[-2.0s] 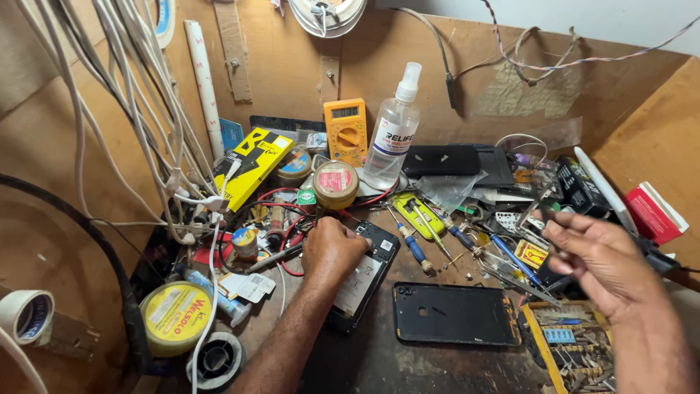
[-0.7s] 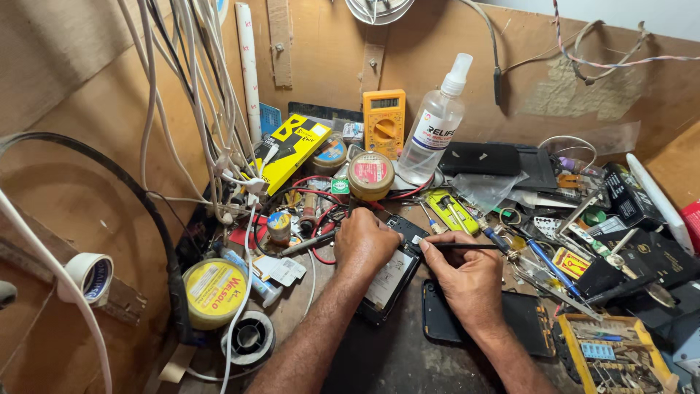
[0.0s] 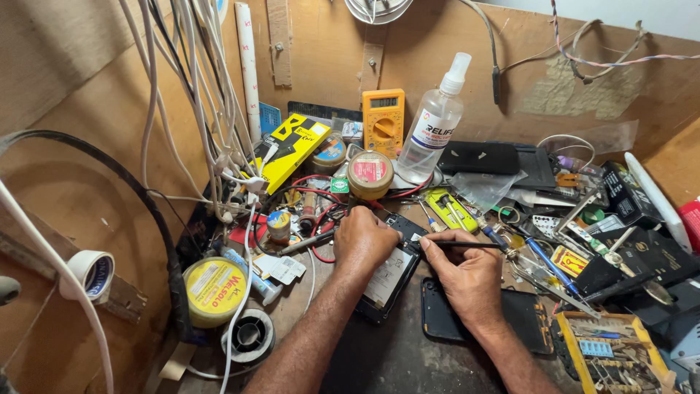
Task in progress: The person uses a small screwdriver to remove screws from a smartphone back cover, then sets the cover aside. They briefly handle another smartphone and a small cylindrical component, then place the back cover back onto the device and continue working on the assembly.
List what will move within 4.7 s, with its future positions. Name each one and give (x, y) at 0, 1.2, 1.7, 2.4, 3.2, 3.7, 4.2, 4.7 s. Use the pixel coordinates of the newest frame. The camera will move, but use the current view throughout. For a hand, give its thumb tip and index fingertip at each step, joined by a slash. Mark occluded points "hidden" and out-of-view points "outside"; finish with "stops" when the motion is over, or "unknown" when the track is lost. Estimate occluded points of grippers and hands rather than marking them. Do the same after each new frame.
left hand: (396, 235)/(386, 234) (397, 235)/(381, 232) (397, 236)/(382, 235) (398, 230)/(385, 238) (395, 235)/(374, 224) stops

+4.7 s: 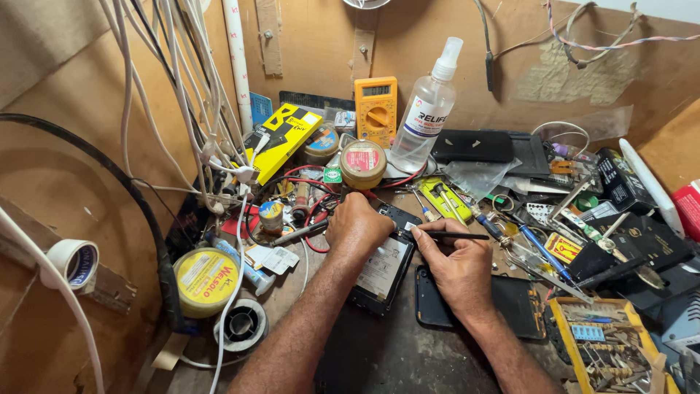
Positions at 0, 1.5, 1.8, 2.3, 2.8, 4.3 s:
black tweezers: (452, 234) (453, 236) (452, 236) (452, 235) (462, 232) (500, 290)
left hand: (389, 226)/(367, 212) (389, 227)/(369, 214) (389, 227)/(369, 216) (391, 225)/(368, 216) (376, 219)/(376, 201) (451, 294)/(445, 284)
right hand: (417, 233)/(417, 232) (418, 233)/(419, 234) (417, 235)/(417, 234) (417, 233)/(418, 233) (424, 227)/(426, 224) (496, 318)/(510, 318)

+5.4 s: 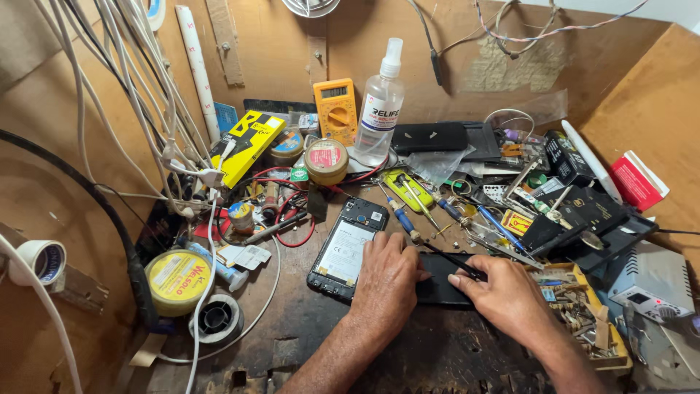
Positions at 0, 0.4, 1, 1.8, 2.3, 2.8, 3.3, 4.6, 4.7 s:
black tweezers: (452, 260) (514, 232) hidden hidden hidden hidden hidden hidden hidden
black phone back cover: (446, 280) (452, 279) (450, 279) (443, 277) (431, 285) (431, 285) (431, 285) (434, 277) (434, 277)
tiny phone side button: hidden (453, 285) (453, 285) (437, 261) (428, 247) (424, 249) (423, 249) hidden hidden
left hand: (423, 276)/(414, 270) (423, 273)/(416, 267) (421, 275)/(412, 271) (406, 258)/(395, 256) (414, 257)/(409, 250) (414, 252)/(409, 247) (412, 250)/(412, 246) (390, 265)/(384, 267) (389, 265)/(383, 266)
right hand: (451, 278)/(467, 273) (527, 244)/(532, 241) (474, 272)/(487, 268) (436, 313)/(444, 308) (437, 249)/(426, 254) (432, 253)/(428, 260) (433, 253)/(428, 255) (442, 254)/(443, 249) (441, 253)/(444, 248)

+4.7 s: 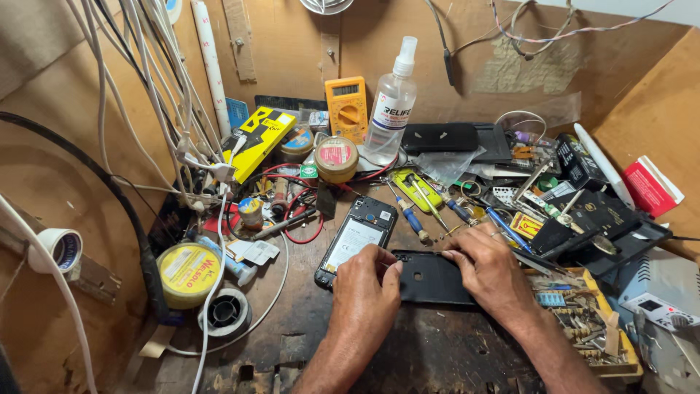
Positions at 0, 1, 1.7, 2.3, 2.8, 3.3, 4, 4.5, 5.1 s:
black phone back cover: (441, 278) (424, 268) (421, 269) stops
left hand: (396, 264)/(390, 265) (385, 237)/(381, 233) (388, 241)/(386, 238) (389, 240)/(383, 236) (390, 241)/(379, 238) (389, 242)/(379, 237) (393, 244)/(386, 240) (396, 245)/(387, 243) (397, 246)/(387, 246)
right hand: (449, 254)/(451, 250) (427, 237)/(431, 234) (420, 245)/(423, 242) (416, 247)/(419, 244) (412, 246)/(421, 244) (412, 247)/(422, 245) (412, 246)/(417, 242) (411, 244)/(416, 242) (415, 241)/(414, 238)

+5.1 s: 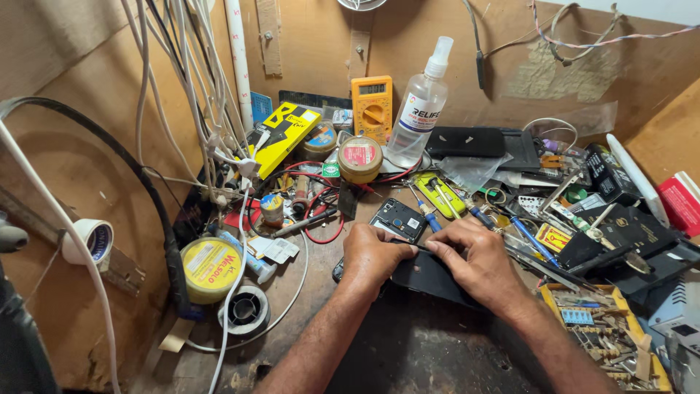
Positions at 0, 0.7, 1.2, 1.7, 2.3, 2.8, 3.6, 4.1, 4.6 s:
right hand: (433, 246)/(433, 243) (425, 250)/(431, 246) (425, 253)/(428, 246) (427, 254)/(430, 248) (425, 253)/(430, 250) (451, 240)/(451, 235) (465, 322)/(475, 319) (472, 322)/(479, 317) (477, 259)/(471, 252)

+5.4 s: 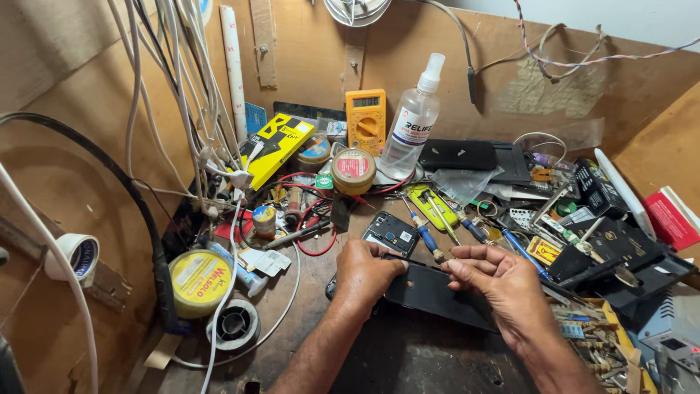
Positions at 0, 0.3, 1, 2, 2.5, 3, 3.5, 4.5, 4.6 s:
right hand: (456, 264)/(454, 253) (454, 267)/(456, 255) (448, 265)/(452, 248) (437, 267)/(442, 243) (437, 268)/(442, 246) (442, 273)/(444, 266) (436, 274)/(442, 269) (451, 265)/(453, 246) (451, 265)/(456, 248)

